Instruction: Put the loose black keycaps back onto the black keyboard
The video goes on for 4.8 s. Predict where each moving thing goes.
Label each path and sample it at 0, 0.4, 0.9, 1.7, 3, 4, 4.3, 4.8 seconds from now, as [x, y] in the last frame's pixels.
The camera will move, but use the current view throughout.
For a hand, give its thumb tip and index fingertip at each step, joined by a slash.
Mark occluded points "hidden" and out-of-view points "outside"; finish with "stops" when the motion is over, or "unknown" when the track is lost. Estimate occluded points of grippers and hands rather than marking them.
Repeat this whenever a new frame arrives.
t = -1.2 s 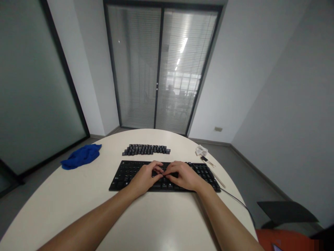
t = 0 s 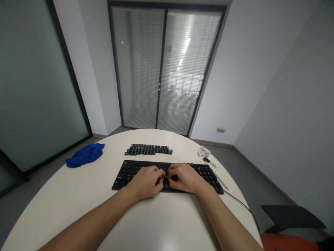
black keycap: [153, 153] [153, 153] [153, 153] [156, 152] [161, 173] [161, 175] [159, 175] [161, 177]
left hand: [162, 180]/[166, 178] [161, 172]/[164, 173] [152, 159]/[154, 156] [155, 152]/[157, 154] [157, 175]/[161, 174] [159, 175]/[162, 174] [156, 173]/[160, 171] [158, 185]/[162, 177]
right hand: [170, 181]/[168, 182] [169, 174]/[166, 176] [171, 170]/[168, 169] [172, 170]/[170, 169] [166, 175]/[162, 175] [167, 178]/[161, 177] [166, 180]/[159, 178] [166, 182]/[160, 179]

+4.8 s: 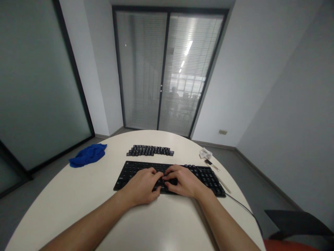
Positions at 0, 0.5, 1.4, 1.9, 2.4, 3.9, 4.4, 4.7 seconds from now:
black keycap: [152, 154] [152, 154] hidden hidden [155, 152] [155, 157] [158, 170] [157, 169]
left hand: [159, 186]/[163, 178] [159, 181]/[163, 177] [150, 159]/[152, 157] [151, 155]/[154, 154] [153, 154]/[156, 155] [156, 159]/[157, 157] [159, 172]/[161, 170] [157, 170]/[158, 166]
right hand: [167, 184]/[162, 181] [167, 180]/[163, 179] [169, 174]/[166, 171] [170, 174]/[166, 171] [170, 174]/[167, 171] [170, 174]/[166, 170] [160, 175]/[157, 169] [158, 174]/[157, 167]

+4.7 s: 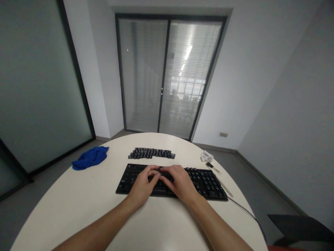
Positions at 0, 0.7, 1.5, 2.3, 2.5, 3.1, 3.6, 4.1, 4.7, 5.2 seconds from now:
black keycap: [159, 172] [161, 175] [159, 178] [159, 178] [160, 179] [159, 181] [159, 181] [159, 181] [159, 184] [159, 184]
left hand: [159, 173]/[160, 169] [159, 176]/[162, 173] [158, 179]/[161, 177] [158, 179]/[160, 179] [158, 178]/[160, 180] [158, 195]/[158, 187] [152, 193]/[153, 192] [150, 193]/[150, 195] [155, 176]/[155, 176] [148, 159]/[150, 156]
right hand: [160, 177]/[159, 170] [163, 178]/[161, 176] [173, 172]/[170, 171] [170, 176]/[166, 175] [167, 181]/[160, 179] [165, 193]/[160, 181] [164, 200]/[161, 181] stops

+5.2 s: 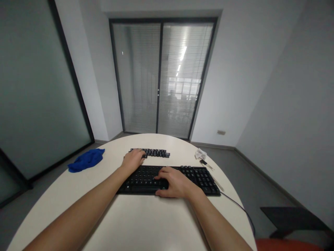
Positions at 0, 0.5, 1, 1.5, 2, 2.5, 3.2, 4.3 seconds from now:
black keycap: [146, 157] [148, 155] [150, 162] [148, 174] [147, 175] [150, 176] [152, 176] [149, 179]
left hand: [143, 159]/[145, 156] [147, 156]/[148, 158] [149, 161]/[152, 160] [147, 174]/[150, 172] [146, 176]/[150, 173] [148, 177]/[152, 175] [149, 178]/[154, 175] [149, 186]/[151, 179]
right hand: [157, 195]/[155, 179] [157, 194]/[156, 180] [157, 194]/[156, 180] [157, 190]/[155, 178] [157, 181]/[155, 178] [157, 181]/[155, 178] [157, 180]/[155, 178] [155, 185]/[151, 178]

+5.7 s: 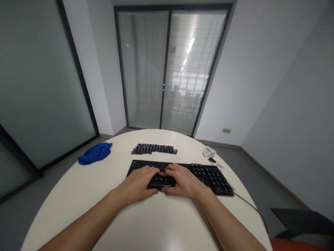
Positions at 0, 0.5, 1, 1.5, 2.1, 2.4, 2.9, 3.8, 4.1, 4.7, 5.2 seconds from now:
black keycap: [150, 153] [150, 153] [150, 153] [150, 153] [151, 152] [152, 151] [152, 150] [153, 169] [154, 170] [154, 172] [155, 173]
left hand: [155, 190]/[160, 177] [156, 190]/[161, 177] [156, 175]/[159, 171] [147, 159]/[149, 156] [151, 153]/[154, 152] [151, 152]/[154, 152] [152, 151]/[154, 153] [153, 171]/[155, 168] [154, 172]/[156, 169] stops
right hand: [165, 191]/[161, 177] [165, 191]/[162, 178] [164, 189]/[161, 177] [164, 189]/[162, 177] [165, 190]/[162, 176] [165, 190]/[162, 176] [165, 190]/[162, 177] [164, 184]/[161, 176] [163, 184]/[161, 176] [163, 184]/[161, 176] [162, 186]/[157, 175]

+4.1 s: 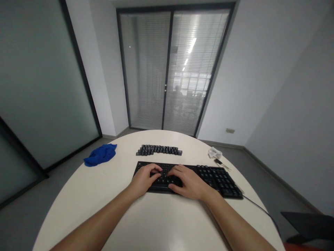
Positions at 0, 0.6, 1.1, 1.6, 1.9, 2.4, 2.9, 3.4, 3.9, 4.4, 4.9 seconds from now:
black keycap: [160, 172] [161, 174] [162, 175] [161, 175] [161, 175] [161, 175] [160, 177] [160, 177] [159, 178] [157, 180] [157, 180]
left hand: [160, 174]/[162, 171] [160, 176]/[163, 174] [160, 176]/[163, 173] [160, 176]/[163, 168] [160, 175]/[162, 168] [159, 178]/[163, 169] [156, 190]/[163, 179] [158, 189]/[162, 180] [159, 175]/[161, 175] [151, 164]/[152, 161] [150, 155]/[152, 152]
right hand: [170, 186]/[168, 178] [170, 186]/[167, 178] [169, 188]/[163, 177] [168, 188]/[161, 176] [168, 189]/[161, 176] [168, 194]/[161, 177] [169, 196]/[161, 176] [168, 196]/[161, 178] [168, 196]/[162, 178] [168, 192]/[163, 177] [167, 190]/[164, 177]

